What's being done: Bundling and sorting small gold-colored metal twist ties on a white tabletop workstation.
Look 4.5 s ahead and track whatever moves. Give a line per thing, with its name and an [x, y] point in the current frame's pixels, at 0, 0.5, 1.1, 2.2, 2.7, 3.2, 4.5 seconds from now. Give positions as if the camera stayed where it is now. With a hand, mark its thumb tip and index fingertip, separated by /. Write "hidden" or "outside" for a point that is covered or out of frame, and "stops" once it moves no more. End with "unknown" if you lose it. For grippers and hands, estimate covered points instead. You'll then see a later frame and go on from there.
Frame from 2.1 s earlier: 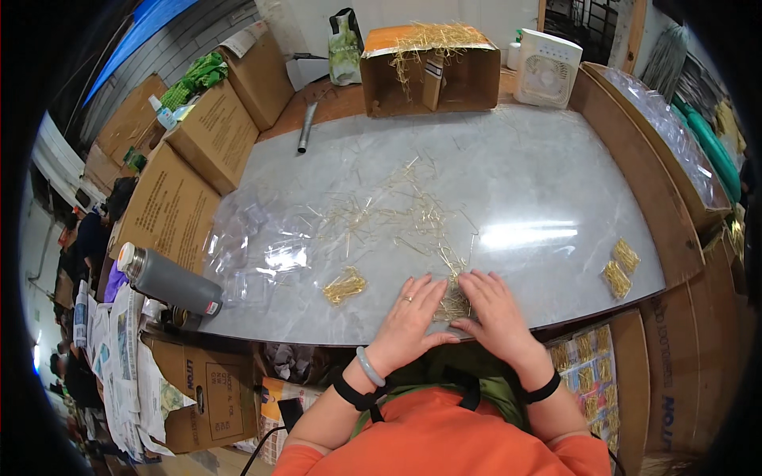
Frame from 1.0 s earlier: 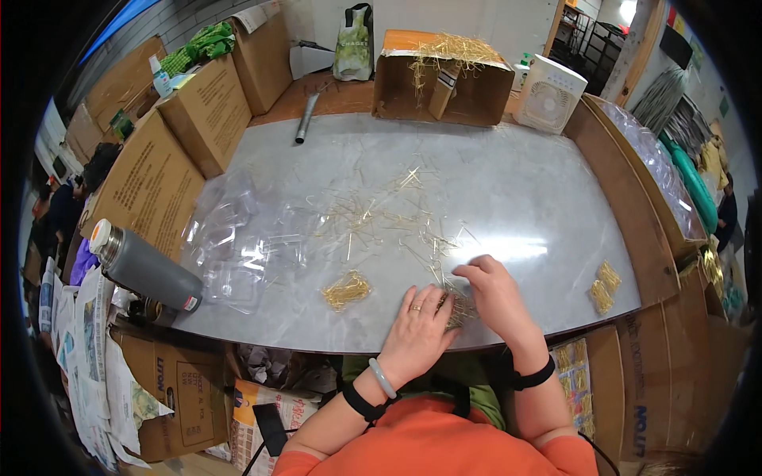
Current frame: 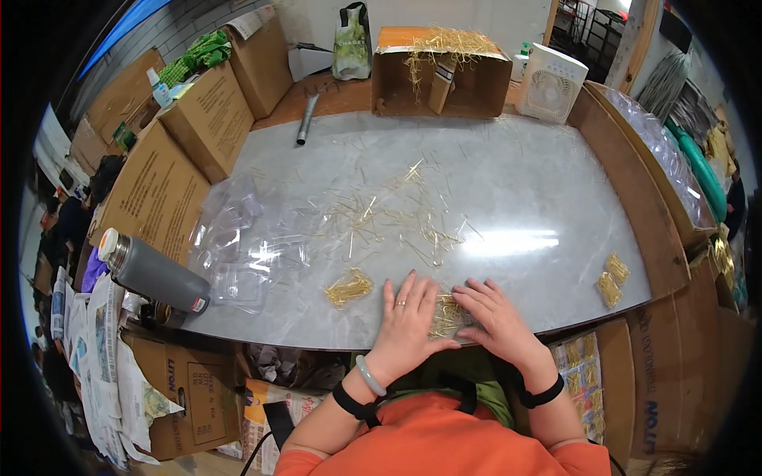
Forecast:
left hand: [452, 339]/[434, 282] [441, 328]/[443, 274] [428, 319]/[429, 274] [436, 322]/[440, 287] stops
right hand: [462, 327]/[456, 296] [450, 329]/[446, 298] [453, 319]/[455, 285] [448, 321]/[452, 278] [460, 319]/[461, 296] [449, 314]/[446, 301] [461, 306]/[461, 291]

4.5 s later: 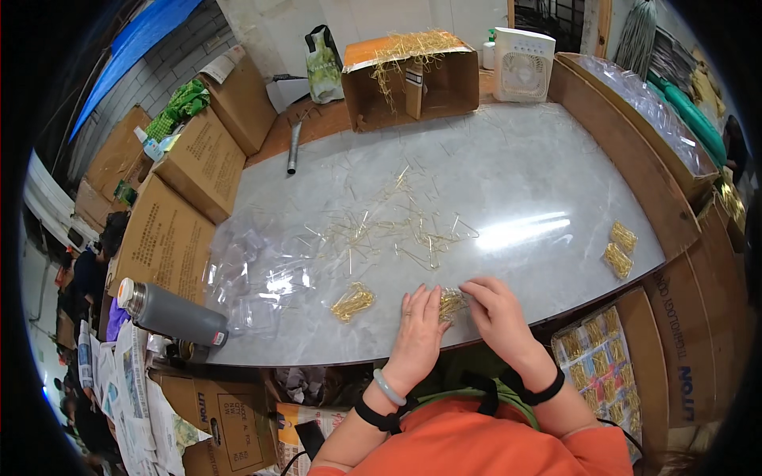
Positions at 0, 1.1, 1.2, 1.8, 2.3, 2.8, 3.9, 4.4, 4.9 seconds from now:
bunch of gold twist ties: [450, 305] [439, 316] [440, 314] [433, 317] [441, 310] [443, 311] [424, 375] hidden hidden
clear plastic box of gold ties: [351, 302] [351, 302] [351, 302] [351, 302] [351, 302] [358, 296] [420, 378] [422, 325] [424, 321]
left hand: [445, 323]/[436, 286] [441, 327]/[433, 276] [435, 326]/[432, 279] [422, 342]/[410, 325] [439, 321]/[428, 291] [343, 306]/[338, 311] [413, 378]/[421, 379] [408, 324]/[399, 323] [428, 333]/[409, 300]
right hand: [466, 304]/[463, 288] [453, 324]/[447, 300] [452, 324]/[444, 298] [454, 325]/[441, 300] [465, 317]/[448, 297] [469, 314]/[451, 294] [451, 379]/[429, 366] [438, 327]/[427, 311] [441, 323]/[428, 304]

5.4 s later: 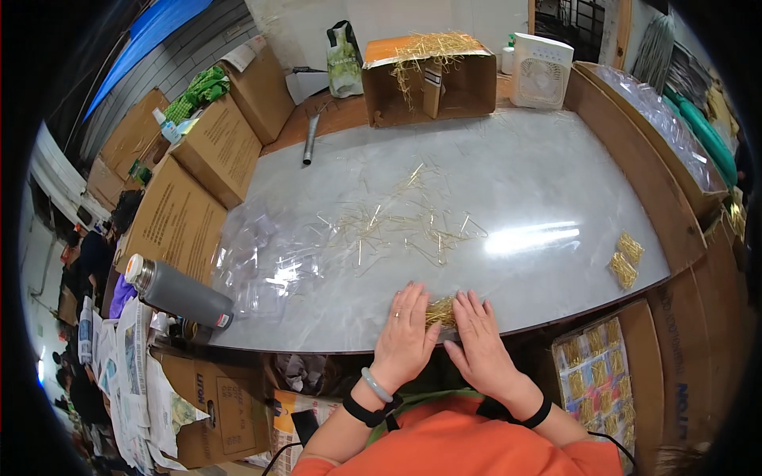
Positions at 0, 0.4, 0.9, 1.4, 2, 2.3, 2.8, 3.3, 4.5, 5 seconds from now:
right hand: [449, 341]/[454, 302] [464, 311]/[461, 288] [467, 305]/[464, 303] [466, 325]/[464, 304] [452, 321]/[451, 297] [451, 312]/[447, 290] [444, 319]/[446, 286] [444, 313]/[448, 289] [444, 331]/[446, 292] [467, 294]/[461, 277]

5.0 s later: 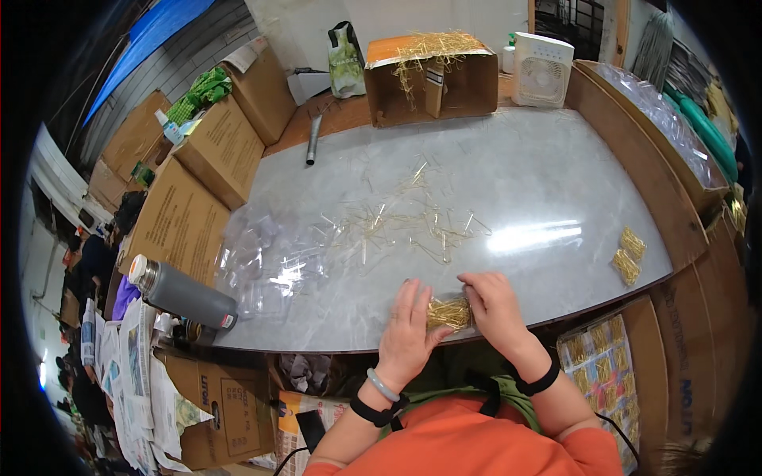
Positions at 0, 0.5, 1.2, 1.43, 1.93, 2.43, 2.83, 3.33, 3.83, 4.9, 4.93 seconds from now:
clear plastic box of gold ties: [448, 313] [463, 303] [461, 300] [463, 299] [458, 308] [462, 306] [457, 317] [459, 313] [455, 309] [467, 310] [464, 311]
left hand: [449, 324]/[423, 288] [463, 328]/[440, 294] [456, 325]/[445, 295] [454, 325]/[446, 296] [460, 323]/[447, 291] [456, 323]/[448, 296] [459, 328]/[444, 294] [477, 357]/[442, 293] [458, 361]/[428, 287] [453, 323]/[449, 289] [452, 323]/[449, 289]
right hand: [471, 292]/[466, 275] [478, 327]/[480, 318] [466, 313]/[469, 278] [459, 311]/[474, 276] [472, 319]/[477, 287] [471, 336]/[470, 317] [460, 341]/[461, 302] [456, 322]/[464, 289] [455, 315]/[466, 279] [472, 322]/[470, 290] [471, 323]/[469, 290]

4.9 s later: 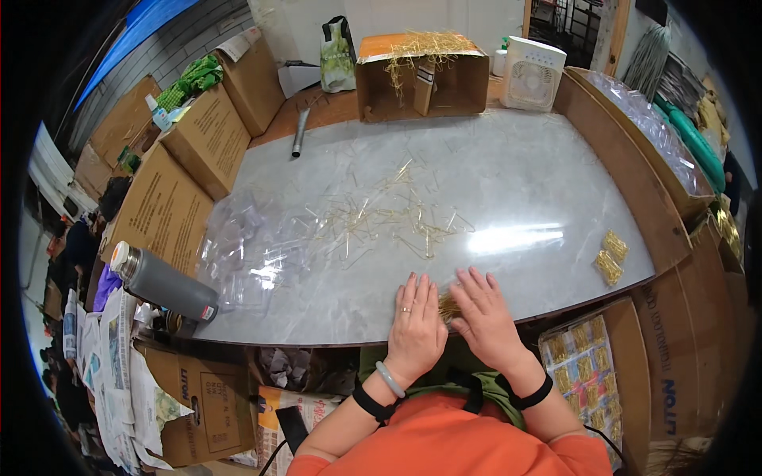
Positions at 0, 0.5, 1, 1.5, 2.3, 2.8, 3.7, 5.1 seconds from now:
clear plastic box of gold ties: [448, 306] [470, 295] [594, 269] [600, 243] [599, 252] stops
pile of loose gold twist ties: [385, 217] [385, 217] [385, 217] [385, 217] [371, 212] [424, 239] [439, 271] [428, 294]
left hand: [435, 318]/[432, 284] [416, 319]/[413, 281] [419, 317]/[413, 283] [406, 316]/[396, 282] [404, 297]/[377, 269] [411, 301]/[379, 273] [438, 321]/[415, 277] [443, 315]/[406, 266]
right hand: [453, 318]/[452, 285] [474, 309]/[483, 285] [586, 275]/[602, 267] [589, 243]/[612, 229] [343, 246]/[341, 212] [434, 259]/[421, 228] [478, 313]/[477, 285] [455, 301]/[438, 277]

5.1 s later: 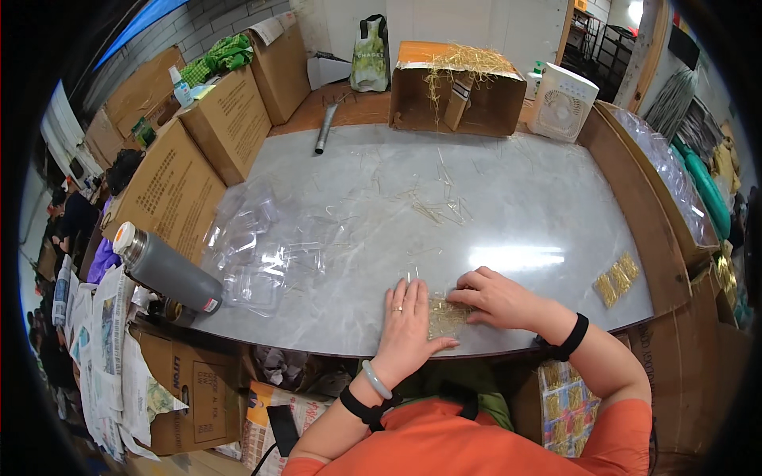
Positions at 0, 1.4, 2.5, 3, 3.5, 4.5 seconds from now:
pile of loose gold twist ties: [444, 315] [465, 318] [458, 321] [467, 316] [467, 316] [491, 318]
left hand: [453, 335]/[423, 283] [459, 333]/[459, 298] [427, 335]/[423, 302] [441, 326]/[442, 297] [446, 327]/[449, 303] [469, 340]/[468, 300]
right hand: [466, 323]/[453, 297] [489, 326]/[476, 309] [462, 336]/[467, 304] [462, 335]/[466, 298] [460, 336]/[462, 307] [490, 325]/[493, 301]

